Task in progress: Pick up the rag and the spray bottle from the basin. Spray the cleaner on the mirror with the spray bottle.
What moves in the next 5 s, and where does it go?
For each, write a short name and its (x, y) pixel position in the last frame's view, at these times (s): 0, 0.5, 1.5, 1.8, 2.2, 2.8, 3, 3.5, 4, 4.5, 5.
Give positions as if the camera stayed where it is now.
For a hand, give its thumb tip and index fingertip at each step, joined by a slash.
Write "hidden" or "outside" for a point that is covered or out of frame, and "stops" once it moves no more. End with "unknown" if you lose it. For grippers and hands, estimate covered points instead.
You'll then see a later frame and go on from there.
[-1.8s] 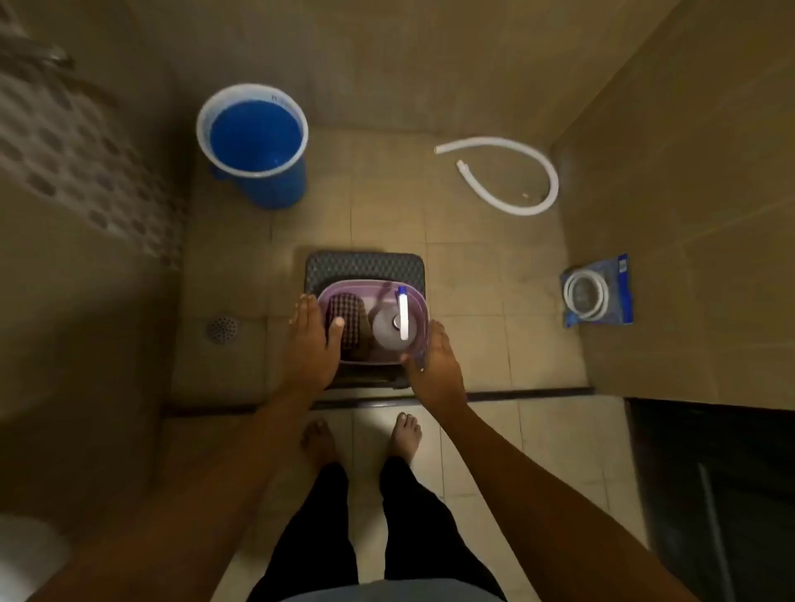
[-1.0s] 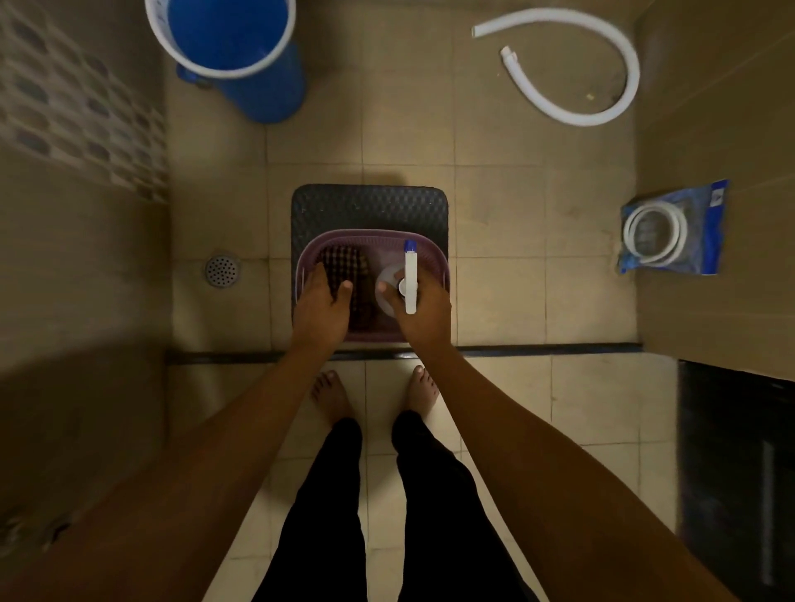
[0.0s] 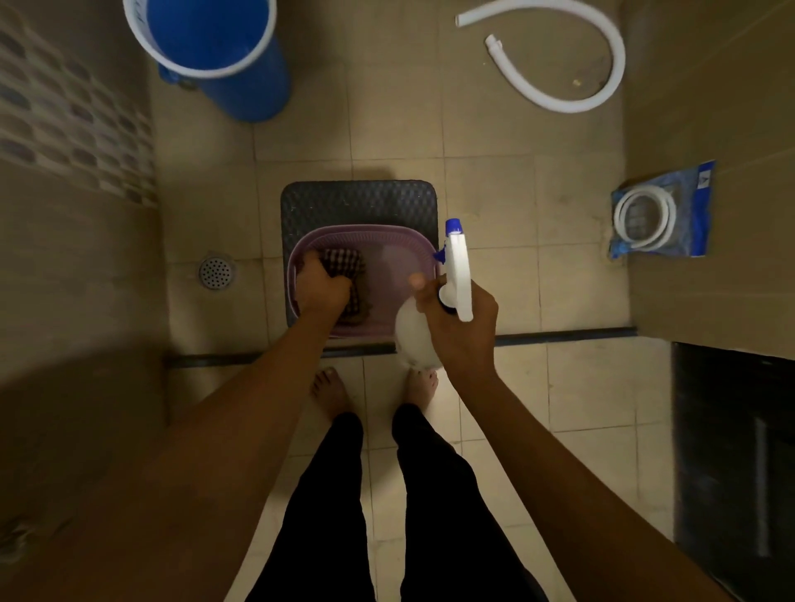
brown and purple checked rag: (345, 276) (336, 292) outside outside hidden hidden hidden hidden hidden hidden hidden
white spray bottle with blue nozzle: (435, 310) (449, 366) (357, 552) outside hidden hidden hidden hidden hidden hidden hidden
left hand: (342, 283)/(327, 259) (308, 245)/(355, 260) outside unknown
right hand: (417, 283)/(436, 295) (452, 276)/(442, 296) (230, 331)/(201, 312) unknown

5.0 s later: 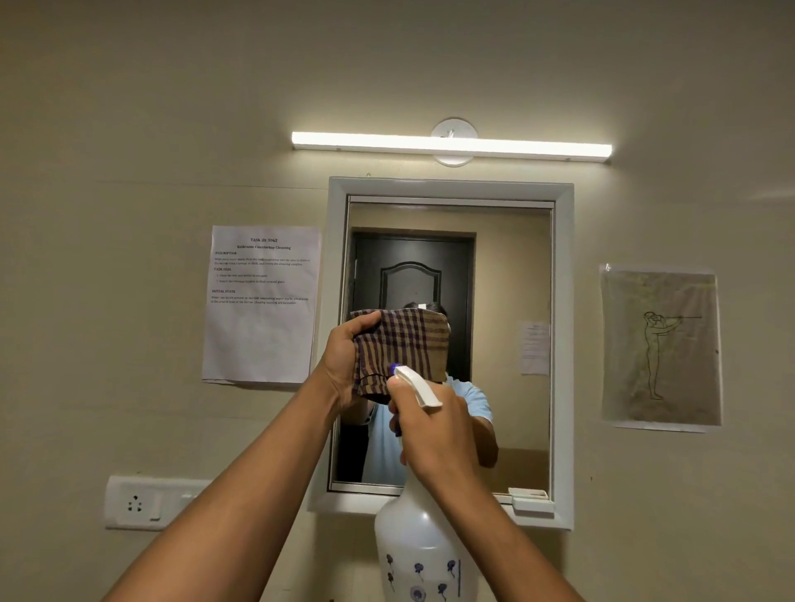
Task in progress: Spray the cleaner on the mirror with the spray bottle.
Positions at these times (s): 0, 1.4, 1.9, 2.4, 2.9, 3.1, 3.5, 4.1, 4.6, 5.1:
brown and purple checked rag: (397, 349) (380, 353) (328, 364) (320, 363) (297, 374) (279, 383) (283, 400) (327, 424) (274, 450) (239, 478)
white spray bottle with blue nozzle: (422, 519) (446, 543) (507, 458) (560, 372) (433, 376) (404, 397) (431, 451) (560, 502) (415, 543) outside
left hand: (377, 317)/(393, 324) (354, 316)/(374, 325) (300, 328)/(329, 331) (287, 327)/(312, 330) (263, 336)/(289, 338) (249, 345)/(276, 347) (254, 360)/(280, 367) (296, 386)/(324, 390) (241, 407)/(274, 413) (208, 434)/(242, 441)
right hand: (393, 372)/(393, 410) (422, 401)/(413, 435) (510, 327)/(493, 356) (575, 244)/(554, 279) (436, 244)/(421, 278) (402, 265)/(392, 296) (431, 316)/(417, 340) (577, 361)/(555, 390) (411, 385)/(398, 415) (408, 439)/(397, 481)

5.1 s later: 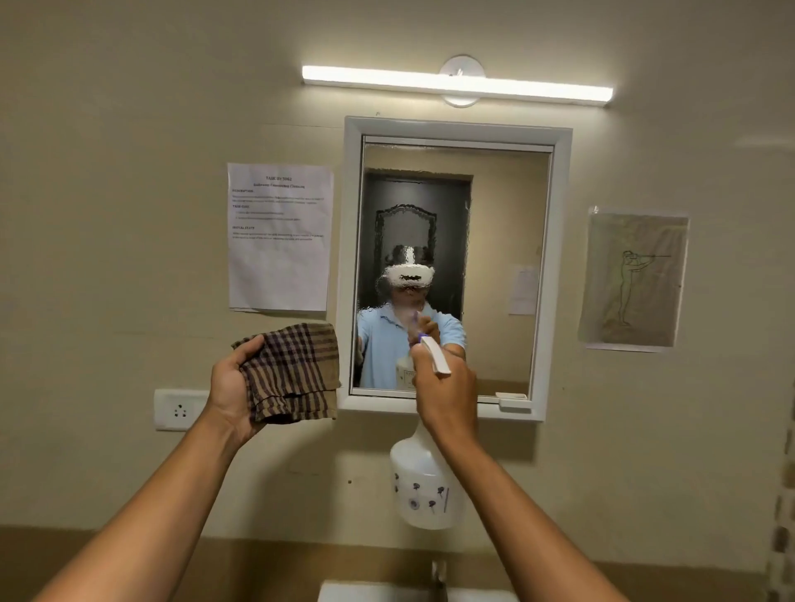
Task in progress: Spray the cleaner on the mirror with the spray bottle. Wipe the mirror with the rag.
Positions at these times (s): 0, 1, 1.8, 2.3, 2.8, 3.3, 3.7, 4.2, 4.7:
brown and purple checked rag: (291, 372) (320, 406) (317, 416) (408, 452) (613, 552) outside outside outside outside
white spray bottle with blue nozzle: (425, 454) (465, 509) (476, 523) (544, 562) outside outside outside outside outside
left hand: (262, 341)/(292, 344) (294, 374)/(319, 381) (293, 387)/(317, 388) (383, 422)/(407, 423) (577, 507)/(606, 517) outside outside outside outside
right hand: (424, 342)/(416, 372) (465, 399)/(458, 424) (488, 421)/(482, 449) (576, 464)/(578, 503) outside outside outside unknown

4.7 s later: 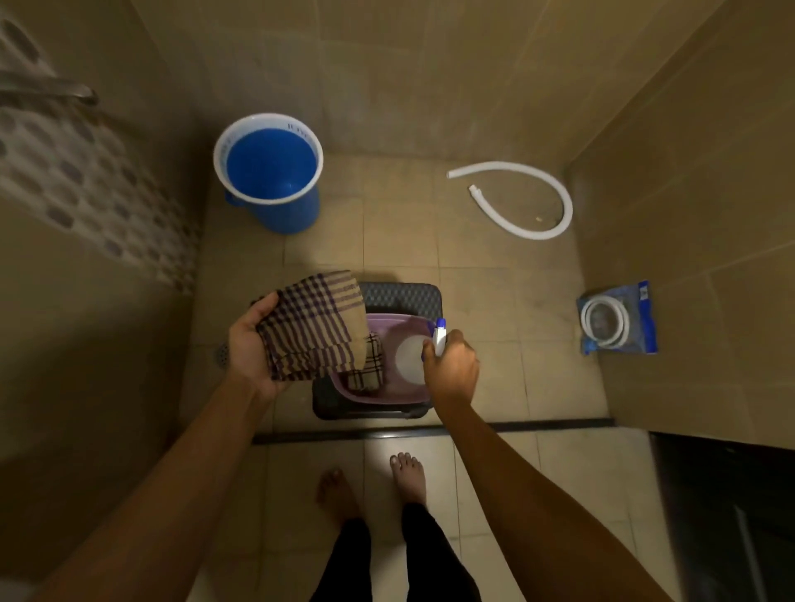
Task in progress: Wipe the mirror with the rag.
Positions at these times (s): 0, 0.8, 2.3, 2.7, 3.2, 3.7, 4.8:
brown and purple checked rag: (314, 325) (313, 341) outside hidden hidden hidden hidden
white spray bottle with blue nozzle: (420, 355) (414, 362) (458, 451) hidden hidden hidden hidden
left hand: (279, 298)/(308, 299) (279, 317)/(308, 312) outside unknown
right hand: (430, 337)/(445, 339) (420, 346)/(439, 340) (203, 324)/(243, 273) outside unknown

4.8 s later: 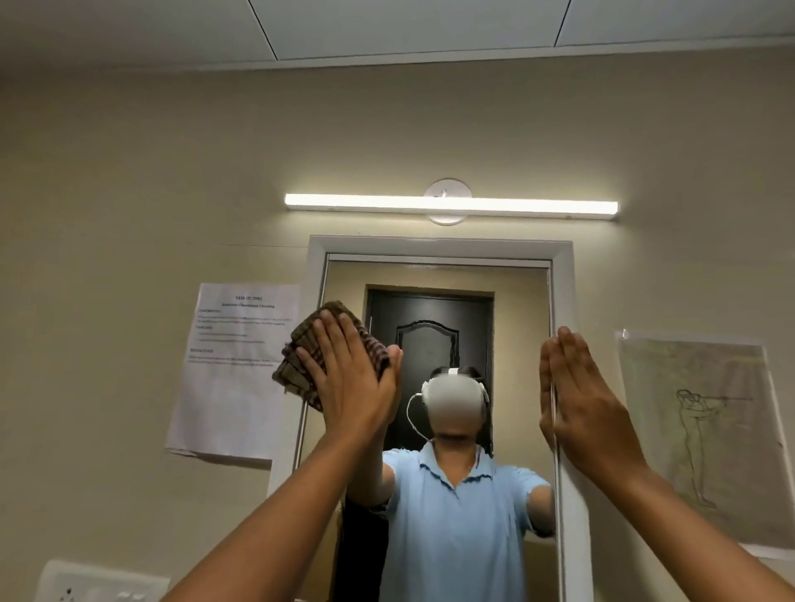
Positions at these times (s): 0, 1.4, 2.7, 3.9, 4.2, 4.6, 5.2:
brown and purple checked rag: (329, 353) (505, 305) (342, 328) (506, 377) (507, 398) (481, 317) (350, 317)
left hand: (390, 347)/(334, 315) (558, 347)/(550, 284) (393, 364)/(372, 302) (554, 413)/(547, 355) (555, 436)/(548, 375) (524, 346)/(520, 294) (387, 343)/(381, 293)
right hand: (560, 395)/(556, 335) (582, 384)/(564, 331) (578, 395)/(563, 334) (573, 386)/(566, 333) (575, 386)/(567, 333) (572, 390)/(567, 333) (564, 401)/(566, 336)

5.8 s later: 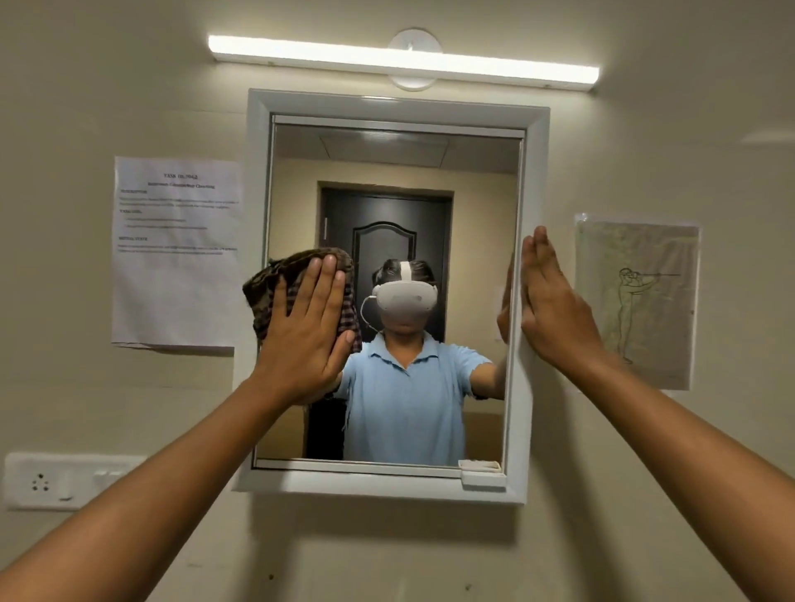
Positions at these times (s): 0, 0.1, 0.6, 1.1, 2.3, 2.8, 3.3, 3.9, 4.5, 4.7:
brown and purple checked rag: (302, 300) (315, 307) (450, 279) (460, 342) (297, 386) (422, 358) (468, 399) (415, 410) (433, 417) (376, 425)
left hand: (349, 327)/(337, 272) (362, 334)/(347, 279) (501, 309)/(491, 253) (498, 373)/(500, 317) (343, 412)/(333, 356) (468, 392)/(459, 334) (510, 441)/(508, 378) (452, 450)/(455, 391) (465, 451)/(471, 397) (408, 460)/(413, 406)
right hand: (530, 297)/(531, 232) (532, 308)/(532, 240) (537, 337)/(533, 270) (525, 346)/(531, 287) (524, 364)/(529, 301) (530, 372)/(526, 309) (534, 377)/(529, 319) (537, 392)/(528, 328) (531, 398)/(528, 333) (511, 400)/(524, 336)

